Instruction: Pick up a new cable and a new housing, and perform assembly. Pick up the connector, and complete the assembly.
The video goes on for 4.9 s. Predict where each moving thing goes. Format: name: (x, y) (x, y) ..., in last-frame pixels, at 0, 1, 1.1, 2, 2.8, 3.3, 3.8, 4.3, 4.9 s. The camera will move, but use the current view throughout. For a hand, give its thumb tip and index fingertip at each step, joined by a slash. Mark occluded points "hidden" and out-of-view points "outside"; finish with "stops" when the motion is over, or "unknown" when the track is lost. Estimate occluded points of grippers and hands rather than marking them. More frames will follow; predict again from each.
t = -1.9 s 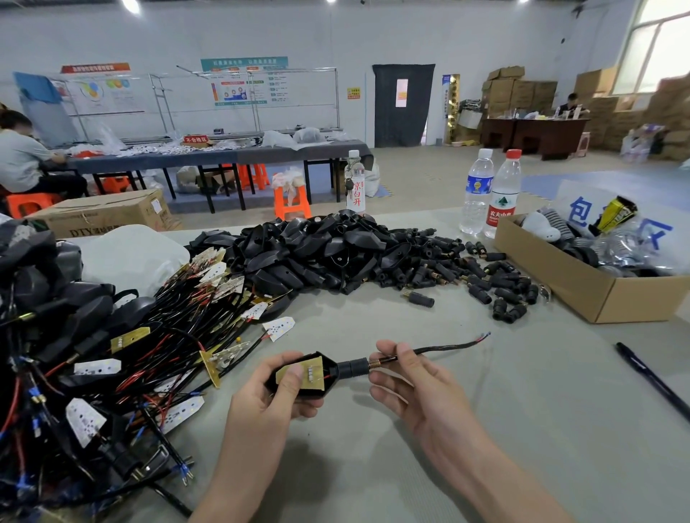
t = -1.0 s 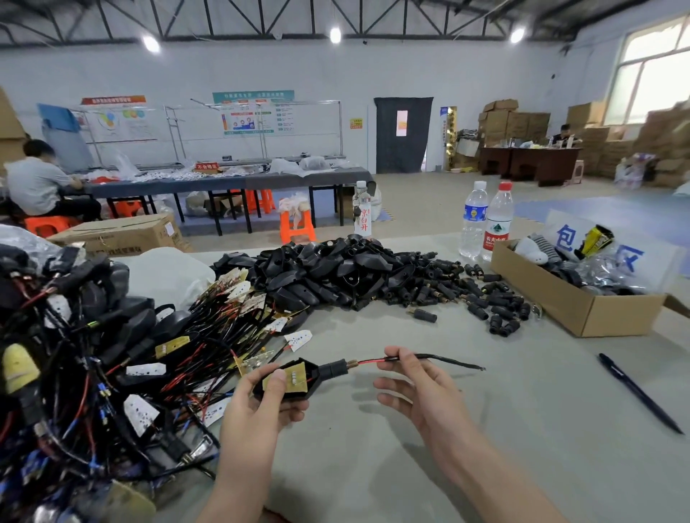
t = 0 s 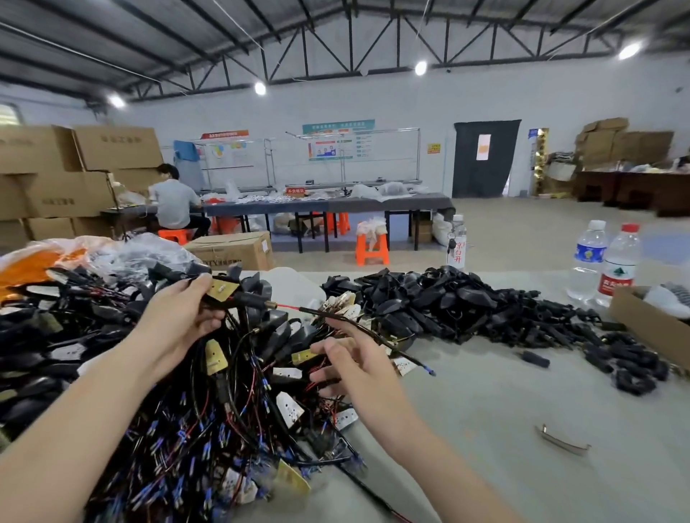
black cable with white LED board: hidden hidden hidden hidden (330, 330) (439, 228) (417, 390) (426, 412) (408, 405)
left hand: (209, 274)/(217, 282) (252, 254)/(250, 244) (291, 299)/(291, 290) (366, 377)/(363, 374) (327, 327)/(340, 320) (409, 196)/(415, 184) (367, 372)/(366, 371) (449, 452)/(486, 443) (456, 403)/(465, 402)
right hand: (329, 345)/(323, 324) (345, 388)/(327, 387) (369, 395)/(351, 393) (472, 387)/(462, 377) (481, 392)/(469, 380) (474, 394)/(464, 382) (485, 395)/(477, 371) (506, 392)/(505, 378) (520, 379)/(514, 367)

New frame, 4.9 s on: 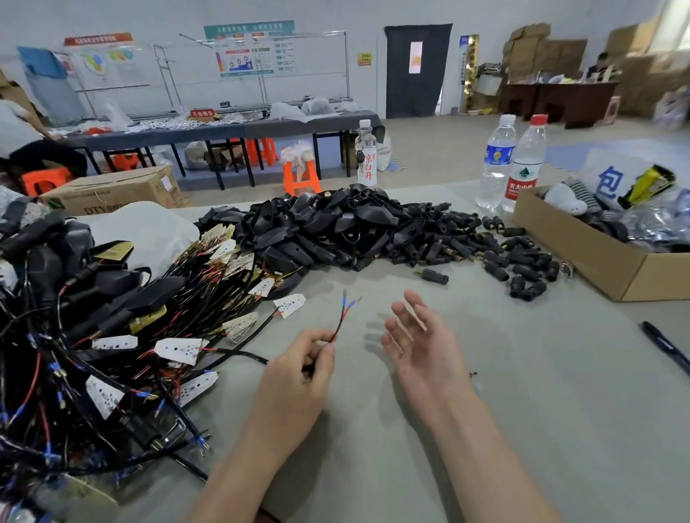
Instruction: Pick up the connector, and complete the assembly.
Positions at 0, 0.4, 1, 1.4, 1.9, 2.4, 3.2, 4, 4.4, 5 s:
black cable with white LED board: (265, 361) (231, 358) (227, 355) (248, 376) (258, 384) (264, 387) stops
black plastic lamp housing: hidden hidden (310, 252) (342, 300) (373, 350) (375, 352) (366, 348) (363, 353) (355, 353) (351, 349)
left hand: (330, 346)/(337, 344) (282, 321)/(293, 317) (279, 317)/(288, 311) (326, 342)/(335, 331) (349, 355)/(354, 352) (351, 362)/(364, 351) (347, 365)/(363, 358) (344, 358)/(355, 351) (358, 366)/(361, 361) (355, 363)/(356, 351)
right hand: (405, 306)/(399, 292) (363, 316)/(346, 301) (309, 256)/(318, 256) (357, 329)/(364, 323) (386, 362)/(378, 359) (380, 361)/(392, 345) (373, 361)/(390, 345) (388, 358)/(381, 343) (378, 359)/(376, 336) (380, 356)/(374, 344)

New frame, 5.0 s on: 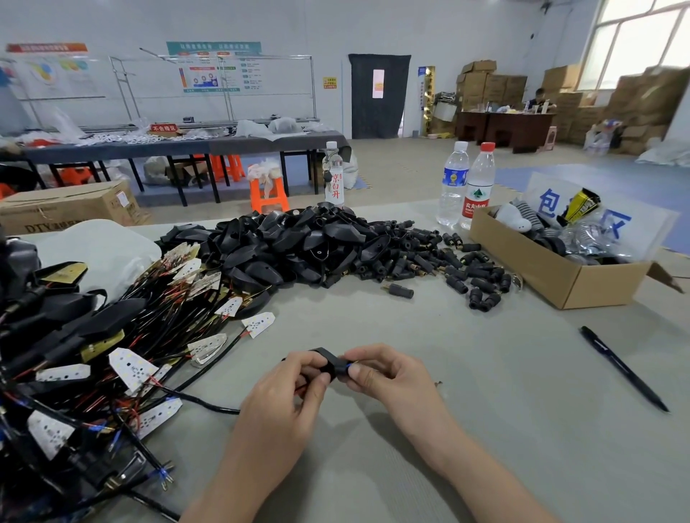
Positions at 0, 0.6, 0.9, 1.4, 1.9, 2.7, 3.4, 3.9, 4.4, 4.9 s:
black cable with white LED board: (235, 412) (233, 402) (339, 362) (371, 358) (378, 364) (361, 383) (360, 384) (358, 384) (364, 381) (368, 379)
black plastic lamp housing: (321, 364) (315, 380) (310, 380) (311, 379) (310, 383) (310, 383) (310, 383) (310, 383) (314, 392) (319, 392)
left hand: (326, 379)/(327, 367) (326, 392)/(318, 357) (321, 391)/(311, 364) (321, 386)/(305, 361) (261, 358)/(270, 325) (278, 382)/(296, 333) (293, 359)/(289, 330) (291, 367)/(287, 334) (299, 378)/(311, 375) (307, 378)/(321, 374)
right hand: (351, 371)/(345, 359) (361, 360)/(354, 355) (413, 334)/(409, 322) (479, 329)/(480, 317) (423, 337)/(412, 312) (355, 380)/(344, 375) (356, 382)/(343, 378) (360, 383)/(344, 377) (360, 381)/(351, 374) (364, 378)/(350, 370)

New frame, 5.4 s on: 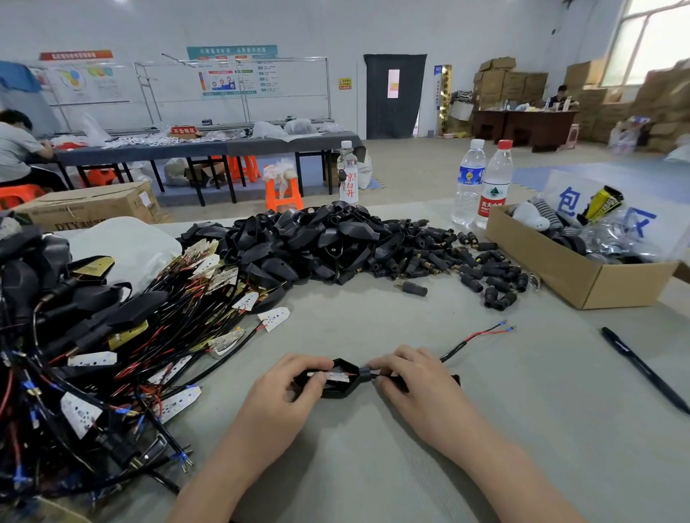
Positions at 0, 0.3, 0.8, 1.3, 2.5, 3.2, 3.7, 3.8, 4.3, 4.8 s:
black cable with white LED board: (383, 372) (393, 378) (348, 371) (339, 378) (330, 410) (324, 414) (326, 413) (321, 415) (324, 414) (335, 385)
black plastic lamp housing: (332, 380) (325, 380) (262, 356) (287, 385) stops
black cylindrical connector: (413, 288) (413, 288) (412, 288) (432, 296) (454, 329) (464, 323) (454, 329) (448, 332) (408, 353) (426, 349)
left hand: (321, 374)/(335, 368) (311, 384)/(335, 360) (269, 363)/(286, 345) (415, 330)/(416, 324) (383, 339)/(390, 334) (373, 340)/(381, 346) (380, 342)/(388, 348) (369, 339)/(378, 347) (374, 340)/(381, 346) (414, 343)/(408, 357)
right hand: (376, 373)/(363, 362) (368, 376)/(352, 356) (417, 289)/(414, 281) (445, 301)/(438, 303) (457, 331)/(452, 309) (464, 325)/(468, 299) (451, 329)/(461, 304) (446, 331)/(457, 304) (428, 343)/(410, 336) (440, 336)/(424, 333)

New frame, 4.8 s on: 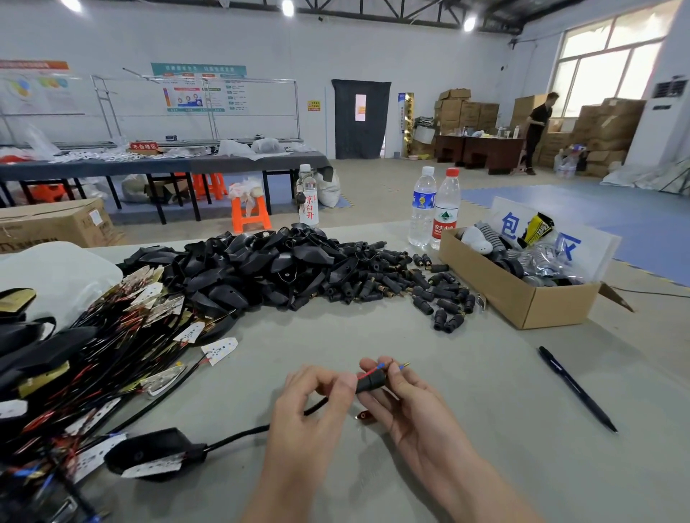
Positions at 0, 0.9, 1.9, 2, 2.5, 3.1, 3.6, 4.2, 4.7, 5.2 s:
black cable with white LED board: (270, 427) (316, 428) (291, 441) (290, 441) (292, 442) (295, 429) (300, 423) (330, 405) (341, 400) (335, 403)
black cylindrical connector: (371, 380) (379, 372) (373, 373) (374, 373) (373, 375) (376, 375) (381, 374) (379, 373) (393, 369) (386, 371)
left hand: (350, 378)/(347, 391) (321, 365)/(323, 381) (341, 374)/(352, 389) (334, 367)/(347, 384) (342, 375)/(351, 388) (348, 385)/(343, 377) (356, 392)/(353, 382) (359, 393)/(356, 383) (355, 402)/(354, 393) (353, 395)/(354, 391)
right hand: (385, 365)/(369, 362) (396, 361)/(383, 355) (391, 361)/(375, 355) (392, 362)/(375, 354) (391, 363)/(374, 356) (394, 362)/(377, 357) (401, 358)/(383, 351) (403, 355)/(383, 344) (419, 347)/(402, 337) (398, 355)/(382, 346)

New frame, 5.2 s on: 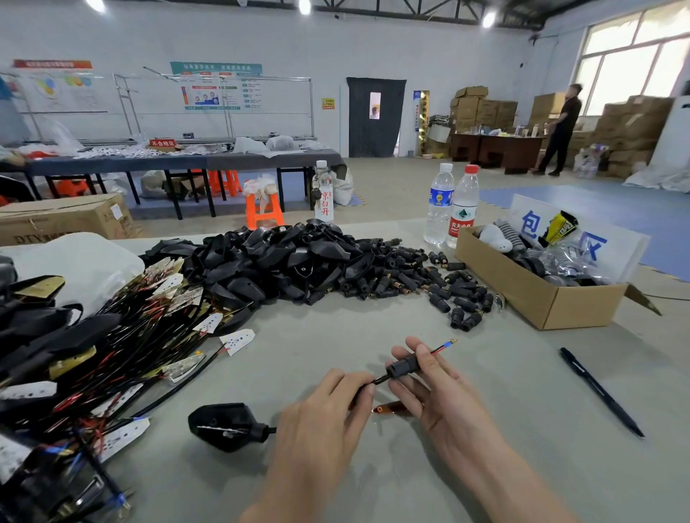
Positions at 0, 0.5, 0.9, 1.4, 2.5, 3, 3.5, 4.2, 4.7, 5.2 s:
black cable with white LED board: (354, 396) (354, 385) (354, 387) (365, 383) (410, 363) (406, 368) (419, 365) (427, 372) (421, 362) (422, 360)
black plastic lamp housing: (224, 426) (224, 426) (224, 426) (224, 426) (282, 403) (278, 417) (310, 397) (327, 408) (323, 407) (329, 410)
black cylindrical connector: (404, 367) (402, 369) (394, 372) (399, 369) (387, 374) (386, 384) (382, 381) (374, 391) (379, 378) (374, 382)
left hand: (372, 388)/(373, 385) (365, 380)/(363, 380) (369, 383)/(366, 384) (365, 388)/(364, 389) (368, 387)/(365, 377) (382, 401)/(379, 389) (365, 390)/(357, 389) (360, 399)/(360, 390) (359, 392)/(354, 379) (361, 397)/(360, 384)
right hand: (416, 351)/(400, 341) (417, 354)/(396, 349) (409, 355)/(389, 352) (417, 351)/(394, 345) (406, 353)/(379, 357) (406, 350)/(378, 347) (431, 344)/(400, 352) (519, 340)/(485, 333) (401, 363)/(392, 364) (404, 359)/(396, 358)

